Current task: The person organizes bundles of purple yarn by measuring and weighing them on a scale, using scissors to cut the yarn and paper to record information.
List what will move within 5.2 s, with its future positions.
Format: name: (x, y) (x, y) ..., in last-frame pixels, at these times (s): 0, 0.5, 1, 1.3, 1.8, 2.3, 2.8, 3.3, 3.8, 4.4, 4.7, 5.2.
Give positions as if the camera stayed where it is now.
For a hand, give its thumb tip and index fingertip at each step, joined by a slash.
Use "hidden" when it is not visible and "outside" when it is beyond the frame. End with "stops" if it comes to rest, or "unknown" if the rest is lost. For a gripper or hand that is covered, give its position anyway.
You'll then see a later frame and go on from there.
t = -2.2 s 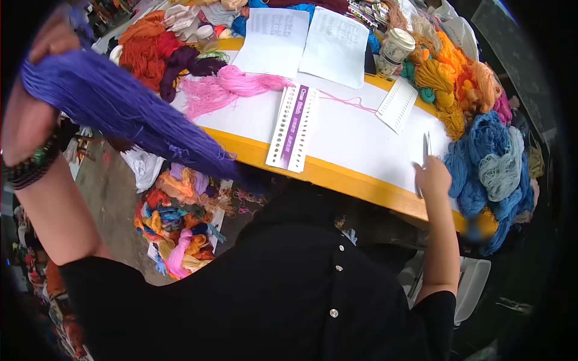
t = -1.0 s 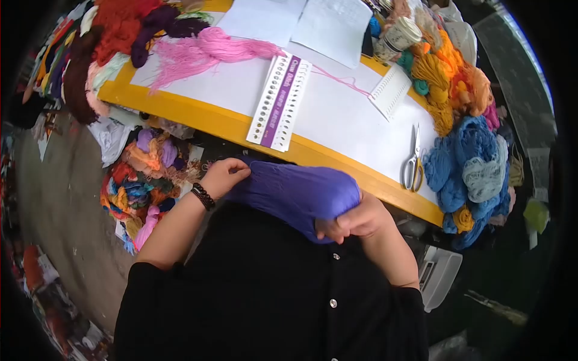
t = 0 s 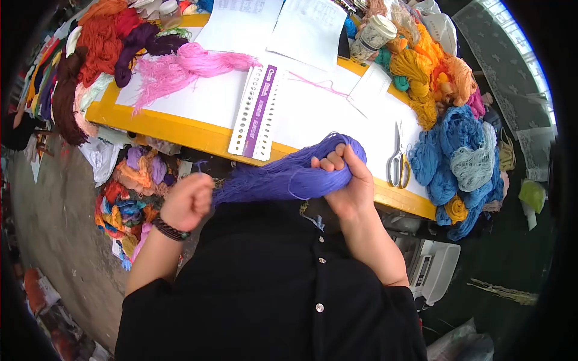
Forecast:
large purple yarn hank: (303, 176) (299, 178) (294, 182) (293, 184) (299, 183) (295, 181) (292, 175) (275, 157) (181, 119) (231, 120) (249, 127) (248, 126)
white and purple thread card: (258, 111) (258, 111) (258, 111) (258, 111) (258, 111) (258, 111) (258, 111) (258, 111) (258, 111) (278, 114) (292, 116) (299, 117)
left hand: (203, 176)/(208, 184) (208, 157)/(202, 167) (221, 200)/(216, 188) (185, 178)/(182, 175) (163, 225)/(160, 224) (204, 182)/(203, 183) (323, 232)/(320, 230) (274, 203)/(262, 209) (195, 122)/(197, 95) (258, 131)/(264, 108) (278, 135)/(281, 115) (275, 132)/(275, 113)
right hand: (352, 146)/(346, 158) (355, 154)/(348, 155) (380, 160)/(372, 163) (389, 163)/(381, 166) (387, 160)/(378, 163) (358, 162)/(337, 163) (332, 169)/(312, 164) (274, 146)/(265, 141) (309, 155)/(310, 162) (277, 143)/(278, 119) (293, 137)/(300, 116) (321, 146)/(333, 126)

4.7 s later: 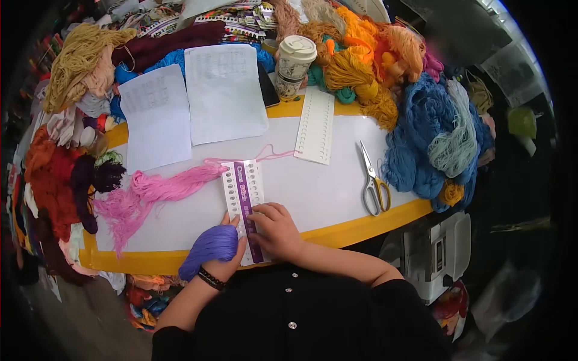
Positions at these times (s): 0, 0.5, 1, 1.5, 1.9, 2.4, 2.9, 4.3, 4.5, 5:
large purple yarn hank: (212, 247) (212, 244) (212, 238) (212, 298) (214, 310) (208, 280) (208, 282) (213, 276) (216, 278) (219, 278)
left hand: (241, 241)/(235, 219) (238, 233)/(230, 214) (237, 230)/(227, 209) (191, 289)/(200, 273) (222, 305)/(232, 287) (232, 283)/(238, 258) (236, 283)/(242, 261) (237, 278)/(238, 252) (243, 279)/(244, 255) (246, 277)/(247, 255)
right hand: (254, 236)/(251, 216) (284, 233)/(287, 209) (325, 241)/(335, 220) (321, 240)/(324, 228) (296, 263)/(294, 250) (237, 280)/(234, 276) (238, 281)/(237, 278) (248, 271)/(245, 266) (247, 273)/(243, 272) (251, 273)/(247, 276)

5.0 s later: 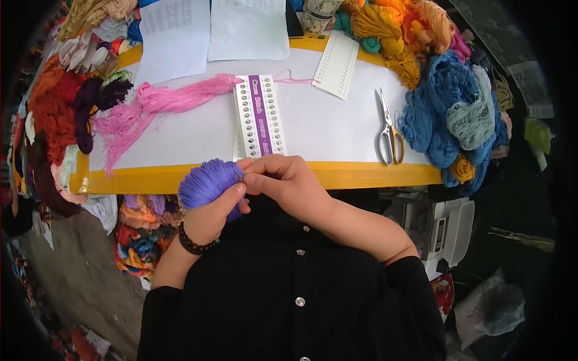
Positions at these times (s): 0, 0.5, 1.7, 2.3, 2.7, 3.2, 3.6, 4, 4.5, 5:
left hand: (242, 186)/(248, 162) (238, 178)/(246, 166) (244, 185)/(249, 162) (227, 181)/(236, 161) (242, 191)/(245, 158) stops

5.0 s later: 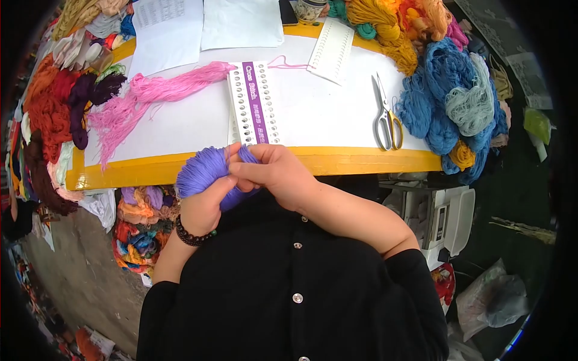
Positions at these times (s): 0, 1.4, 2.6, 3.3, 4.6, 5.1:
large purple yarn hank: (202, 171) (201, 172) (198, 188) (188, 178) (119, 224) (129, 234)
thin bunch of purple strands: hidden hidden (245, 160) (240, 155) (404, 110) (421, 114)
left hand: (231, 175)/(235, 147) (232, 175)/(239, 150) (237, 183)/(232, 178) (223, 173)/(218, 170) (74, 228)/(72, 220) (66, 253)/(64, 246)
right hand: (235, 165)/(234, 168) (239, 164)/(230, 164) (256, 138)/(242, 138) (241, 160)/(235, 165) (482, 87)/(478, 91) (505, 85)/(505, 89)

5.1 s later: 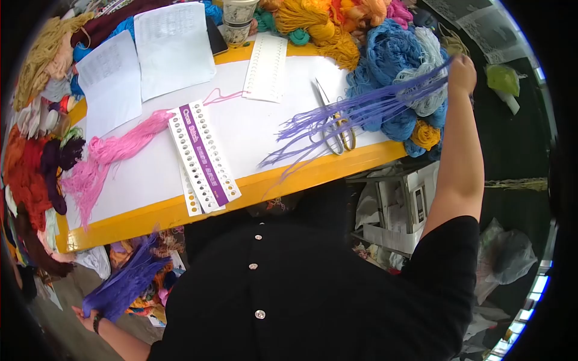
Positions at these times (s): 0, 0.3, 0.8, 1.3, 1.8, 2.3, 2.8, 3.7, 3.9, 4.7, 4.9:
large purple yarn hank: (125, 282) (139, 258) (158, 195) (144, 213) (150, 170) (154, 170) (146, 183) (142, 189) (142, 179) (111, 201) (132, 180)
thin bunch of purple strands: (370, 106) (311, 103) (251, 134) (243, 133) (275, 133) (272, 134) (272, 137) (268, 135) (266, 133) (126, 167) (99, 187)
white and purple thread card: (203, 155) (203, 155) (203, 155) (203, 155) (201, 156) (197, 169) (195, 174) (196, 172) stops
left hand: (74, 311)/(71, 305) (109, 262)/(110, 233) (181, 183)/(201, 186) (180, 197)/(179, 200) (155, 123)/(161, 122) (166, 130)/(165, 130) (148, 152)/(144, 147) (127, 154)/(129, 141) (152, 149)/(151, 130) (123, 181)/(115, 164) (159, 159)/(150, 140)
right hand: (456, 53)/(457, 57) (242, 128)/(242, 134) (198, 198)/(194, 190) (176, 179)/(178, 192) (176, 119)/(184, 120) (173, 125)/(176, 137) (168, 146)/(175, 138) (176, 140)/(175, 140) (170, 146)/(168, 149) (156, 143)/(153, 149) (163, 150)/(155, 148)

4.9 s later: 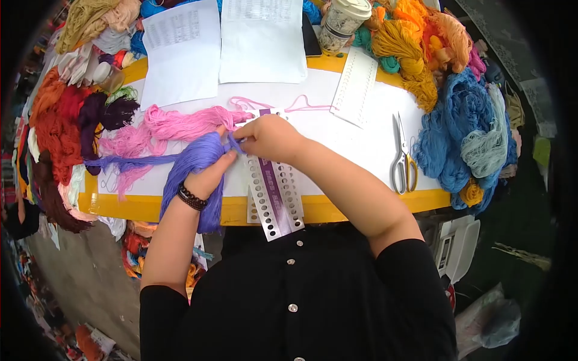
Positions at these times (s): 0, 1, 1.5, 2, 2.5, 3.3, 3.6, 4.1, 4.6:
large purple yarn hank: (194, 167) (180, 172) (196, 162) (141, 222) (179, 232) (216, 250) (223, 247) (228, 242) (216, 245)
thin bunch of purple strands: (149, 162) (144, 159) (148, 159) (189, 146) stops
white and purple thread card: (272, 178) (272, 173) (270, 171) (259, 63) (258, 76) stops
left hand: (232, 153)/(224, 129) (205, 144)/(192, 123) (234, 136)/(232, 136) (100, 203)/(108, 177) (203, 235)/(206, 206) (251, 249)/(254, 214) (255, 246)/(259, 214) (263, 240)/(260, 205) (251, 243)/(256, 214)
right hand: (241, 146)/(231, 141) (241, 140)/(238, 137) (291, 131)/(274, 112) (266, 107)/(278, 89) (224, 206)/(231, 209) (259, 243)/(256, 247) (262, 241)/(260, 244) (256, 237)/(258, 242) (262, 238)/(261, 246)

